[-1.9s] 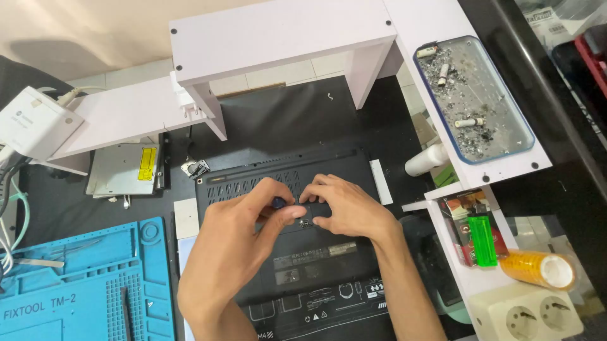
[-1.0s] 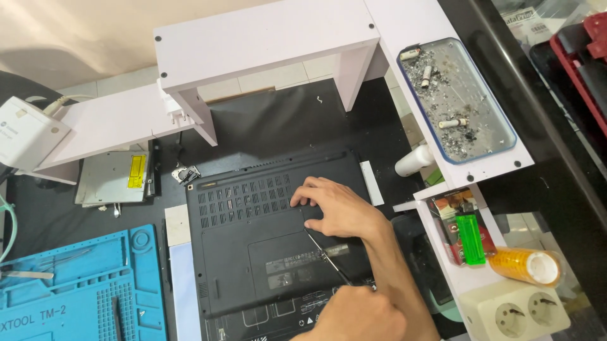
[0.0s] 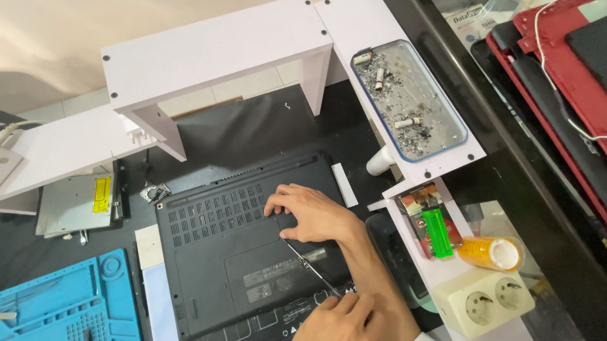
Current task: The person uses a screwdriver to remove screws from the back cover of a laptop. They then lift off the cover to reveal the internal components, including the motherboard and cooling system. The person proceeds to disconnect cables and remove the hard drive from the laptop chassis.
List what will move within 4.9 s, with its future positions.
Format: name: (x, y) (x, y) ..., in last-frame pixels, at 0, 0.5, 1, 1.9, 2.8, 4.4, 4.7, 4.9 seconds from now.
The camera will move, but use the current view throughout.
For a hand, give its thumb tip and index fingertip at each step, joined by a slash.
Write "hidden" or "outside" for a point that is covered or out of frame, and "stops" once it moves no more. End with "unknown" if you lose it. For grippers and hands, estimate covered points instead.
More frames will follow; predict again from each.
dark-handled screwdriver: (324, 281) (317, 288) (312, 296) (299, 301) (151, 297) (161, 303) stops
left hand: (364, 325)/(366, 318) outside/(351, 327) outside/(351, 334) outside/(331, 330) (187, 326)/(185, 317) (180, 329)/(178, 319) outside/(171, 331) (168, 324)/(155, 314)
right hand: (285, 237)/(271, 216) (284, 239)/(270, 220) (282, 245)/(269, 224) (281, 244)/(273, 226) (260, 284)/(276, 228) (303, 241)/(289, 223) stops

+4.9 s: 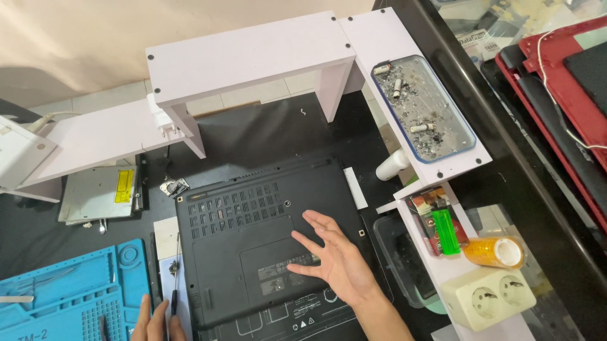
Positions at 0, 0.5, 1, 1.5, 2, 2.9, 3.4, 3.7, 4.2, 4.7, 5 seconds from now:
black plastic pry tool: (103, 330) (103, 330) (103, 330) (103, 330) outside (279, 270) (298, 257) (306, 256) (280, 267) (279, 243) (283, 257)
left hand: (175, 315)/(163, 304) (165, 297)/(148, 277) (148, 318)/(125, 299) outside/(113, 329) outside (279, 263)/(272, 257) (295, 261)/(288, 252) (301, 273)/(301, 256) (287, 263)/(283, 255) (278, 252)/(271, 232) (278, 251)/(276, 239)
right hand: (322, 229)/(306, 213) (322, 231)/(305, 215) (321, 231)/(303, 216) (321, 233)/(304, 217) (322, 232)/(304, 217) (304, 249)/(301, 235) (302, 247)/(301, 234) (304, 247)/(301, 234) (304, 250)/(300, 238) (306, 251)/(302, 241) (318, 247)/(306, 244)

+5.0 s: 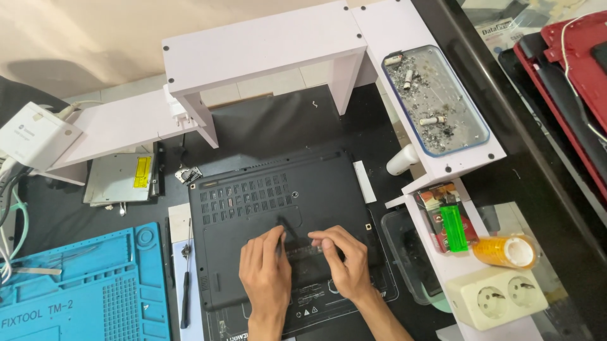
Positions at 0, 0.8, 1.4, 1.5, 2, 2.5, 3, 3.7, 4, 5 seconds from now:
black plastic pry tool: (283, 242) (318, 242) (328, 248) (329, 246) (332, 245) (333, 241) (326, 237) (328, 236) (326, 236) (330, 231)
left hand: (283, 239)/(281, 227) (317, 257)/(315, 241) (322, 260)/(325, 240) (320, 260)/(325, 239) (323, 254)/(326, 243) (324, 253)/(325, 235) (282, 219)/(291, 203) (305, 203)/(293, 205) (304, 201)/(292, 204) (305, 206)/(287, 209)
right hand: (323, 238)/(312, 235) (312, 245)/(308, 227) (318, 242)/(313, 227) (324, 235)/(319, 224) (365, 232)/(341, 229) (337, 249)/(333, 235) (331, 242)/(331, 235) (327, 238)/(325, 232) stops

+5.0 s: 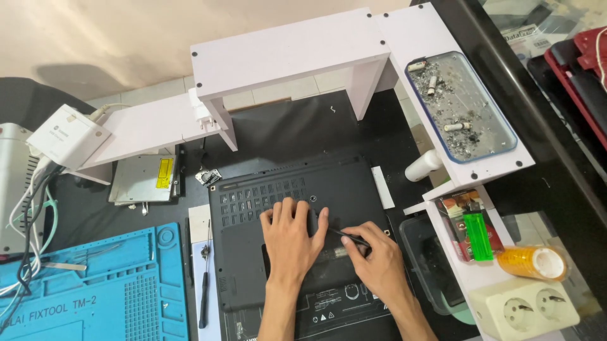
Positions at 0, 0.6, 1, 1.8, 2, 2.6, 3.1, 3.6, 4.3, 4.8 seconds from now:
black plastic pry tool: (351, 237) (350, 222) (354, 215) (354, 215) (354, 215) (354, 215) (354, 215) (354, 215) (340, 225) (218, 238)
black L-shaped laptop access cover: (252, 234) (248, 241) (263, 245) (287, 222) (302, 217) (295, 180) (294, 138) (291, 137) (292, 144) (292, 144)
left hand: (325, 211)/(307, 213) (310, 215)/(305, 219) (338, 230)/(331, 228) (342, 232)/(345, 183) (316, 215)/(299, 183) (258, 182)/(259, 175) (268, 142)/(265, 141) (267, 141)/(260, 135) (330, 223)/(330, 224) (254, 228)/(251, 223)
right hand: (345, 240)/(345, 233) (350, 230)/(356, 223) (354, 226)/(362, 212) (348, 227)/(333, 222) (360, 220)/(345, 212) (370, 163)/(359, 149) (338, 128)/(340, 112) (332, 133)/(336, 112) (331, 214)/(337, 214) (313, 238)/(314, 222)

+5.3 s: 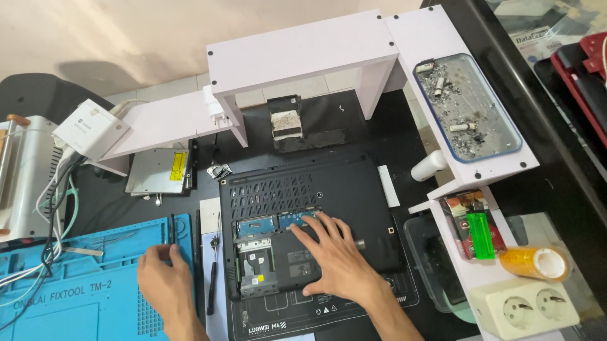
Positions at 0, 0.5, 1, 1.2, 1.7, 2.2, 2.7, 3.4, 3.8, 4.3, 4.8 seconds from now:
left hand: (173, 248)/(167, 250) (279, 234)/(273, 223) (290, 229)/(282, 225) (293, 232)/(282, 223) (309, 240)/(287, 226) (327, 300)/(306, 223) stops
right hand: (306, 299)/(296, 227) (306, 296)/(288, 226) (297, 288)/(295, 221) (296, 283)/(294, 221) (334, 253)/(350, 206) (383, 229)/(398, 222) (368, 228)/(399, 216) (365, 226)/(398, 210) (361, 227)/(398, 211) (362, 225)/(396, 206) (365, 223)/(393, 207)

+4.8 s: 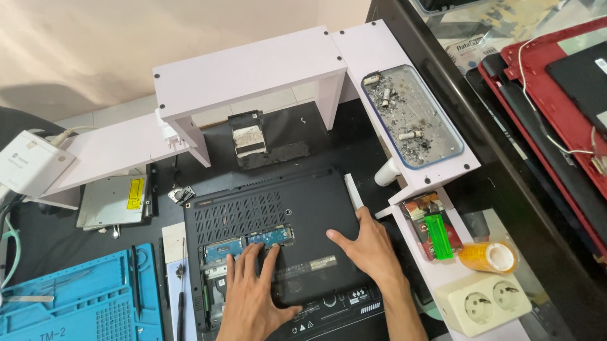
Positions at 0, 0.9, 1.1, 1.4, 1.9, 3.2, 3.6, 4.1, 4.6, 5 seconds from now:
dark-handled screwdriver: (181, 293) (181, 293) (181, 293) (181, 293) (181, 293) hidden (177, 272) (173, 275) (183, 296) (183, 296)
left hand: (296, 314)/(274, 244) (223, 232)/(186, 222) (216, 226)/(185, 219) (214, 225)/(189, 224) (193, 232)/(179, 239) (177, 255)/(174, 244) (180, 277)/(172, 276) (181, 274)/(167, 270) (297, 286)/(259, 240) (306, 311)/(281, 234)
right hand: (330, 234)/(357, 216) (327, 218)/(356, 198) (326, 218)/(355, 195) (326, 221)/(351, 195) (329, 219)/(356, 189) (320, 225)/(349, 195) (324, 222)/(349, 206) (329, 216)/(350, 204) (329, 210)/(353, 196) (327, 210)/(355, 195)

